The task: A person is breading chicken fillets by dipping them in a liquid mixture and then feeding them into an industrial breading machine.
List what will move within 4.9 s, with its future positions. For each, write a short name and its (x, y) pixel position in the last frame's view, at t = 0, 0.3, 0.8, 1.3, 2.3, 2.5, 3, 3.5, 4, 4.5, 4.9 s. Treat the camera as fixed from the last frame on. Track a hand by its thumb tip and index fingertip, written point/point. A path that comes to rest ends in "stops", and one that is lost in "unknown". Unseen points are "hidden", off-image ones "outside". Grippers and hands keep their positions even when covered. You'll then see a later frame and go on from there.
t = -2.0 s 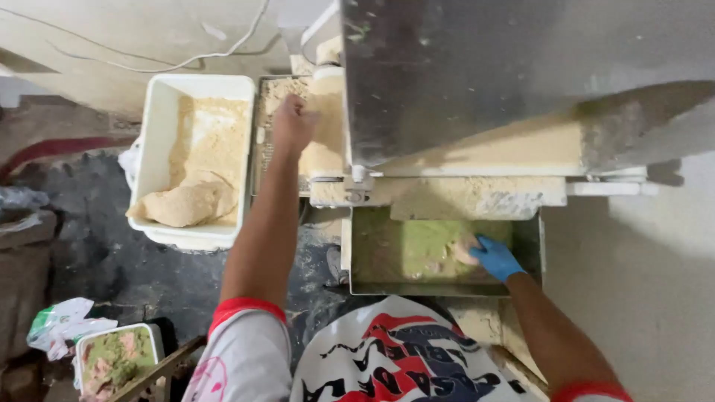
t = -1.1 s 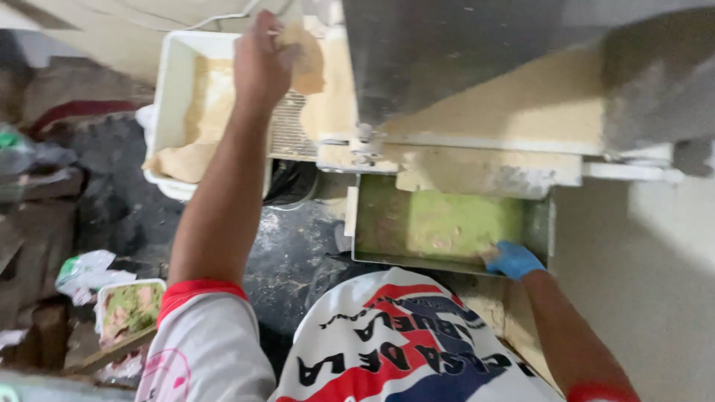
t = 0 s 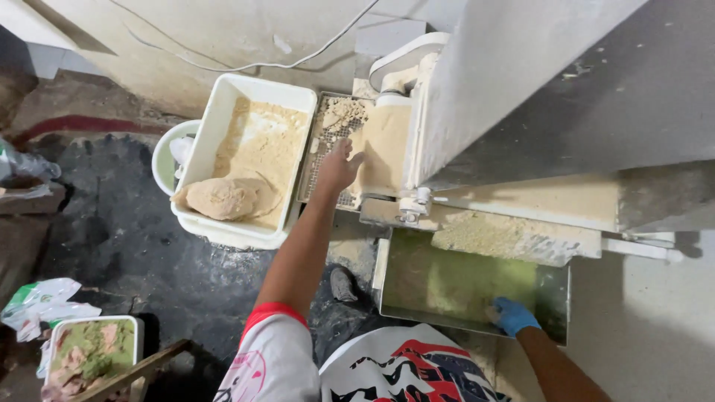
broad breaded chicken fillet: hidden (377, 165) (367, 138) (359, 130) (359, 133) (361, 130) (343, 145) (355, 210) (530, 164) hidden hidden
chicken fillet: (492, 312) (495, 316) (496, 304) (530, 294) (593, 202) (529, 180) (508, 164) stops
chicken fillet: hidden hidden hidden hidden hidden hidden (454, 292) (464, 288) (433, 291) (449, 293) (460, 297)
left hand: (361, 155)/(349, 146) (366, 148)/(360, 149) (349, 138)/(346, 133) (351, 124)/(348, 120) (356, 120)/(349, 107) (356, 119)/(350, 107) (335, 130)/(333, 118) (345, 200)/(342, 185) (555, 192)/(564, 178) (499, 228)/(494, 204) (372, 140)/(353, 143)
right hand: (488, 316)/(492, 303) (484, 316)/(506, 329) (517, 314)/(520, 321) (549, 293)/(544, 289) (623, 185)/(620, 177) (530, 167)/(540, 161) (467, 283)/(477, 261) (464, 300)/(467, 285) (450, 298)/(447, 292) (457, 300)/(455, 299) (463, 302)/(466, 303)

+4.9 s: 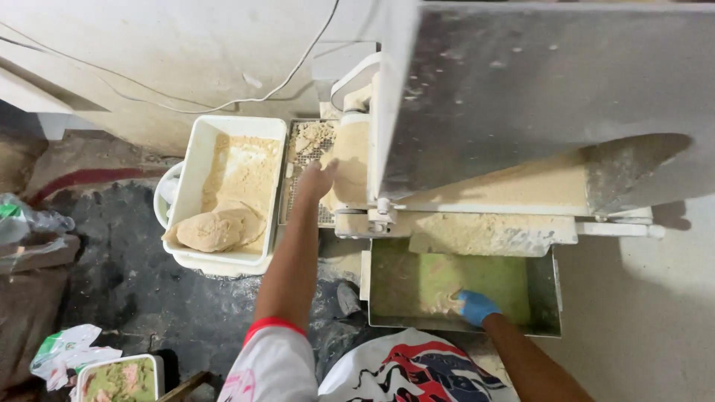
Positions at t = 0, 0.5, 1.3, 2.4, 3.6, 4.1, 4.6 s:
broad breaded chicken fillet: hidden hidden hidden hidden (326, 142) (313, 121) (264, 115)
chicken fillet: (347, 176) (346, 154) (315, 131) (487, 143) hidden hidden hidden
chicken fillet: (449, 301) (461, 295) (451, 293) (439, 287) (451, 278) (446, 268) (472, 290)
left hand: (336, 160)/(322, 165) (328, 144)/(323, 140) (295, 113)/(297, 101) (515, 151)/(514, 132) (319, 147)/(313, 133) (303, 120)/(301, 96) (235, 92)/(228, 87)
right hand: (451, 306)/(457, 306) (467, 302)/(470, 299) (448, 307)/(461, 306) (443, 293)/(443, 293) (464, 282)/(477, 273) (448, 270)/(449, 267) (471, 300)/(473, 289)

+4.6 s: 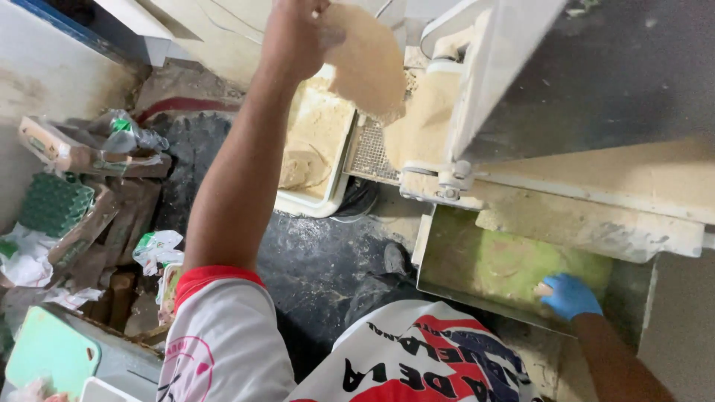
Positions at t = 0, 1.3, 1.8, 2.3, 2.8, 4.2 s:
broad breaded chicken fillet: (365, 61) (300, 141) (300, 141) (300, 141) (300, 141) hidden
chicken fillet: hidden (438, 109) (428, 87) (417, 68) (359, 103) (300, 127)
chicken fillet: (543, 289) (564, 280) (572, 284) (568, 283) (675, 188) (524, 154)
left hand: (338, 33)/(332, 25) (422, 98)/(415, 91) (421, 69)/(419, 50) (410, 38)/(417, 14) (332, 74)/(341, 59) (380, 224)/(377, 213)
right hand: (539, 299)/(545, 289) (576, 284)/(595, 282) (583, 286)/(591, 274) (581, 283)/(576, 273) outside (492, 270)/(499, 255)

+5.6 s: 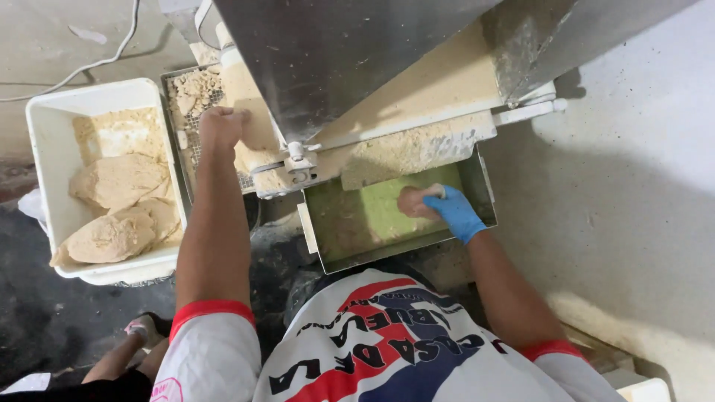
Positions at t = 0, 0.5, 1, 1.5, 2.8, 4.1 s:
chicken fillet: (255, 126) (252, 119) (223, 99) (202, 95) (401, 100) hidden
small chicken fillet: (417, 201) (425, 201) (411, 71) (363, 86) hidden (254, 80)
left hand: (250, 113)/(237, 111) (249, 115)/(234, 113) (225, 98)/(210, 85) (196, 85)/(182, 69) (461, 128)/(440, 86) (229, 91)/(213, 86)
right hand: (424, 201)/(426, 193) (427, 195)/(433, 181) (426, 52)/(434, 44) (404, 196)/(403, 188) (428, 217)/(418, 199) (426, 194)/(427, 193)

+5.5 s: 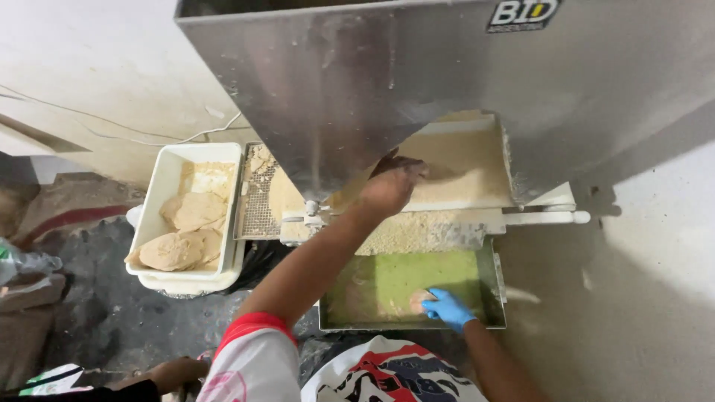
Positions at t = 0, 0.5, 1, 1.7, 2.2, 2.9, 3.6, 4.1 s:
chicken fillet: hidden (304, 184) (296, 167) (192, 156) (200, 177) stops
small chicken fillet: (400, 168) hidden hidden hidden hidden (320, 182) (290, 182) (280, 181)
small chicken fillet: (421, 301) (435, 300) (427, 297) (428, 295) (431, 292) (429, 173) (406, 176) (381, 186)
left hand: (419, 178)/(427, 166) (286, 166)/(282, 175) (270, 158)/(277, 158) (181, 143)/(189, 138) (288, 171)/(277, 162) (313, 182)/(299, 174) (274, 172)/(271, 167) (271, 172)/(262, 165)
right hand: (421, 302)/(425, 289) (434, 301)/(439, 300) (430, 301)/(433, 305) (432, 297)/(436, 303) (439, 297)/(442, 303) (440, 169)/(443, 158) (413, 188)/(412, 179) (374, 169)/(386, 175)

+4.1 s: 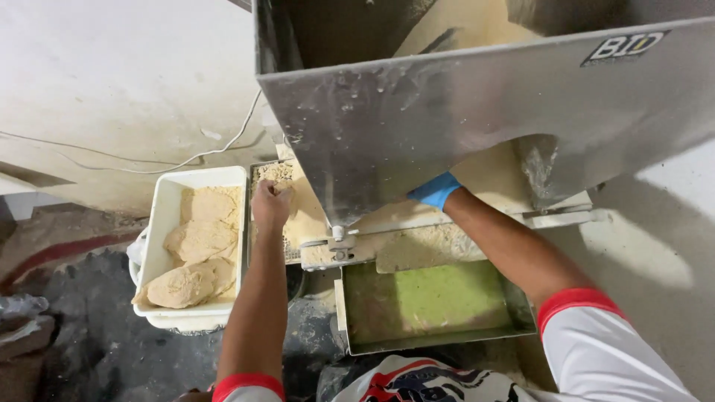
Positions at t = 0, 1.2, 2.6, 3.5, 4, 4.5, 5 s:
small chicken fillet: (290, 199) (279, 197) (211, 206) stops
small chicken fillet: (402, 198) (424, 193) hidden (325, 203) (318, 200) (307, 184) (290, 184)
raw chicken fillet: hidden hidden (454, 327) (431, 318) (426, 311) (433, 312) (445, 300)
left hand: (287, 192)/(276, 185) (273, 191)/(260, 187) (314, 259)/(312, 250) (329, 198)/(316, 194) (314, 199)/(307, 195) (301, 184)/(298, 182) (275, 179)/(271, 171)
right hand: (395, 182)/(407, 186) (441, 187)/(444, 185) (447, 335)/(461, 327) (441, 321)/(442, 317) (430, 322)/(423, 296) (441, 314)/(440, 299) (457, 292)/(452, 281)

